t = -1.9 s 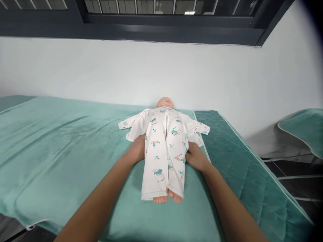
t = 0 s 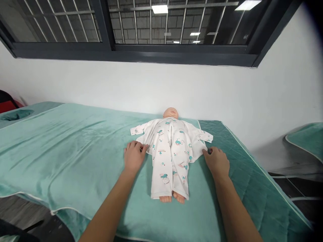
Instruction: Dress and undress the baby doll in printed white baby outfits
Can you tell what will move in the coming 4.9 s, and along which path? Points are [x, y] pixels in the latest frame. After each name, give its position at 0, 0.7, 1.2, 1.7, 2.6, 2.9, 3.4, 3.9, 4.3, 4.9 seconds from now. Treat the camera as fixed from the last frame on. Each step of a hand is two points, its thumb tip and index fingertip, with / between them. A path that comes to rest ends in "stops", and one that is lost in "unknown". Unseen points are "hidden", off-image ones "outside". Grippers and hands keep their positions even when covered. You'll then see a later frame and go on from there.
white printed baby shirt: [171, 129] [171, 130] [170, 130] [171, 131] [168, 133] [172, 138] [171, 140] stops
left hand: [146, 145]/[143, 149] [141, 144]/[138, 142] [131, 141]/[130, 142] [133, 141]/[131, 144] [165, 134]/[166, 137] [162, 113]/[161, 117] [169, 113]/[168, 114] [171, 116]/[172, 116] [172, 116]/[171, 115] [170, 119]/[170, 115]
right hand: [206, 149]/[210, 150] [207, 149]/[207, 148] [206, 149]/[207, 151] [217, 141]/[216, 142] [183, 136]/[181, 136] [172, 115]/[176, 120] [174, 118]/[175, 121] [173, 116]/[172, 116] stops

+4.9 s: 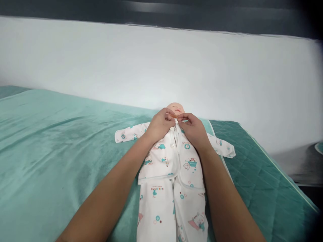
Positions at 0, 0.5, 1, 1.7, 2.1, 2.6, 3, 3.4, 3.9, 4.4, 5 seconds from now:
left hand: [174, 123]/[175, 116] [177, 122]/[174, 115] [176, 125]/[175, 116] [174, 120]/[178, 122] [176, 128]/[173, 135] [178, 133]/[176, 137] [177, 134]/[176, 135] [178, 135]/[175, 137] [181, 135]/[177, 139] [176, 135]/[173, 135] [176, 153]/[173, 155]
right hand: [180, 123]/[179, 118] [178, 124]/[178, 119] [177, 125]/[178, 120] [183, 121]/[183, 119] [176, 135]/[181, 136] [185, 134]/[182, 135] [183, 134]/[179, 133] [179, 138]/[178, 134] [175, 141]/[178, 132] [176, 141]/[178, 132] [182, 147]/[190, 159]

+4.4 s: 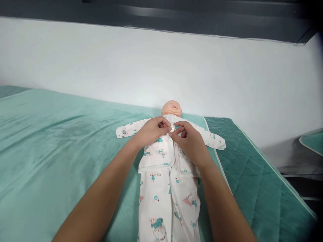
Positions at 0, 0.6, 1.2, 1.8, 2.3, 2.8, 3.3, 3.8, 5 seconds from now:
white printed baby shirt: [170, 146] [169, 145] [172, 146] [172, 145] [172, 146] [171, 147] [171, 145] [171, 145] [169, 139]
left hand: [172, 128]/[170, 129] [172, 143]/[170, 145] [177, 141]/[175, 143] [176, 142]/[170, 144] [172, 147]/[173, 144] [168, 148]/[173, 141] [169, 148]/[171, 145] [165, 133]/[164, 138] [124, 134]/[125, 123]
right hand: [172, 134]/[174, 126] [177, 139]/[185, 148] [179, 136]/[181, 148] [180, 134]/[176, 139] [180, 134]/[177, 140] [177, 139]/[176, 140] [177, 139]/[178, 141] [193, 128]/[192, 130] [193, 183]/[196, 156]

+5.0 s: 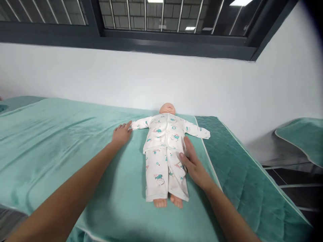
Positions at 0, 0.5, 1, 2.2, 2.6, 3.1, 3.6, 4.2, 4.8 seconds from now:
left hand: [131, 129]/[131, 121] [123, 131]/[126, 120] [126, 128]/[125, 123] [126, 129]/[127, 125] stops
right hand: [182, 154]/[185, 138] [203, 138]/[204, 133] [207, 138]/[208, 133] [170, 208]/[166, 200] [166, 197]/[162, 193] [170, 208]/[165, 201] [184, 201]/[184, 188] [191, 203]/[187, 199] [178, 204]/[171, 190]

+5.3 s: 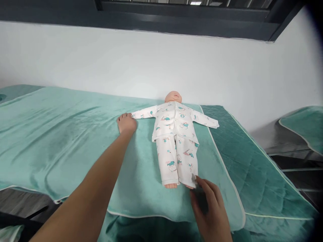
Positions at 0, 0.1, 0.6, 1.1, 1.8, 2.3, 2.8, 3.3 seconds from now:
right hand: [194, 193]/[196, 177] [193, 189]/[198, 175] [189, 188]/[192, 176] [190, 189]/[183, 172] [189, 185]/[187, 176] [176, 134]/[172, 133] [180, 138]/[177, 138] [184, 137]/[179, 131]

